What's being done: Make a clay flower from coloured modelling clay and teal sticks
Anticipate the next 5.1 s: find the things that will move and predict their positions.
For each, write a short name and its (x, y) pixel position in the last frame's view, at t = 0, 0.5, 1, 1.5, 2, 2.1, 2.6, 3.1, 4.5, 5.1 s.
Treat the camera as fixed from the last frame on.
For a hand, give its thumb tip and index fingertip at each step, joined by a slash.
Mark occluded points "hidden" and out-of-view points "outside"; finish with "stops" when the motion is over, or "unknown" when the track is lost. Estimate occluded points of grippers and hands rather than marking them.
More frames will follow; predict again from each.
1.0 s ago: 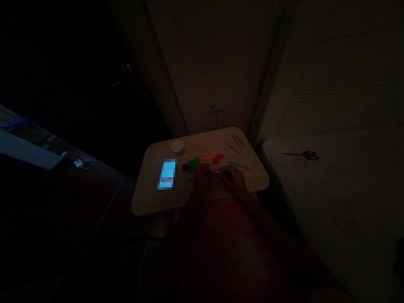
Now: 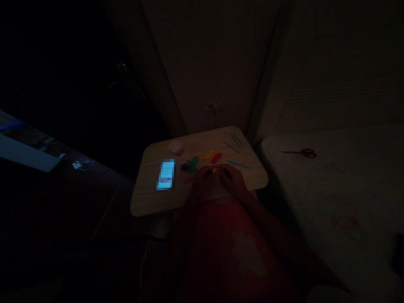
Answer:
left hand: (216, 173)/(218, 171) (216, 173)/(217, 176) (215, 171)/(216, 176) (217, 173)/(216, 181) (215, 172)/(215, 179) (216, 172)/(215, 178) (216, 172)/(214, 173) (217, 173)/(215, 176) stops
right hand: (220, 173)/(216, 169) (221, 171)/(216, 173) (219, 174)/(217, 172) (218, 173)/(218, 179) (220, 173)/(219, 178) (221, 172)/(219, 176) (217, 176)/(216, 176) (217, 175)/(217, 178) (216, 176)/(219, 181) (220, 173)/(220, 176)

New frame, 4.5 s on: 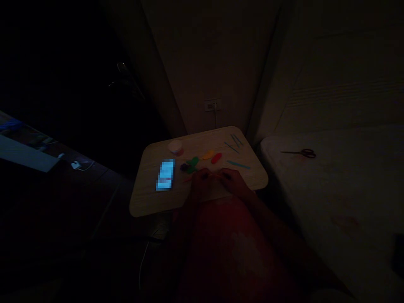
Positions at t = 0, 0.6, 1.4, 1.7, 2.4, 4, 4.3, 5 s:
yellow clay piece: (209, 155) (209, 155) (209, 155) (209, 155) (209, 155) (206, 155) (207, 151) (203, 148)
left hand: (215, 174)/(213, 179) (214, 172)/(213, 177) (211, 168)/(208, 176) (214, 171)/(209, 172) (211, 170)/(205, 167) (216, 176)/(212, 171) (215, 175)/(212, 171) (210, 169)/(209, 173)
right hand: (216, 176)/(219, 181) (219, 173)/(220, 176) (220, 172)/(219, 176) (218, 174)/(217, 177) (218, 176)/(217, 177) (208, 158)/(209, 152) (207, 150)/(209, 144) (209, 158)/(210, 162)

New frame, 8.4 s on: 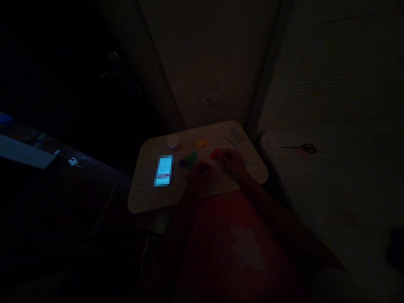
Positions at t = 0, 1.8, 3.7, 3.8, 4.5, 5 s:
left hand: (212, 170)/(209, 168) (211, 170)/(209, 168) (200, 164)/(195, 161) (214, 169)/(210, 168) stops
right hand: (219, 155)/(218, 157) (217, 139)/(216, 143) (213, 141)/(212, 144) (211, 138)/(212, 147) (200, 142)/(199, 143) (204, 145)/(202, 143)

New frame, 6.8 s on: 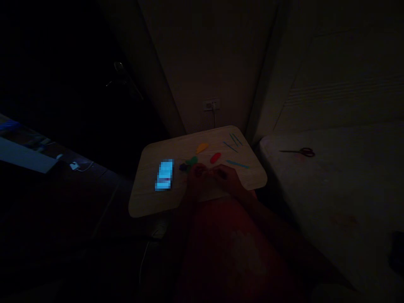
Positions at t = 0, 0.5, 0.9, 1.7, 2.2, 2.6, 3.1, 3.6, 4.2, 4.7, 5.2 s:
left hand: (211, 171)/(204, 168) (209, 171)/(204, 167) (210, 170)/(208, 173) (211, 173)/(209, 177) (212, 172)/(211, 175) (208, 170)/(207, 174) (211, 173)/(210, 177) (210, 170)/(209, 173) (213, 172)/(211, 176) stops
right hand: (212, 174)/(211, 173) (212, 174)/(213, 176) (212, 173)/(212, 174) (210, 176)/(212, 178) (212, 175)/(213, 177) (213, 175)/(212, 176) (212, 175)/(215, 179) (215, 172)/(216, 176) stops

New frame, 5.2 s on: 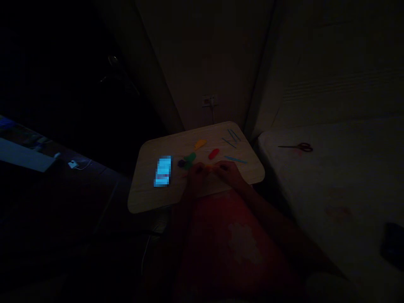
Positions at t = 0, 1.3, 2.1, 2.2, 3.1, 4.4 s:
left hand: (210, 166)/(207, 172) (212, 169)/(207, 175) (205, 165)/(202, 163) (205, 165)/(202, 163) (209, 170)/(205, 169) (208, 166)/(206, 170)

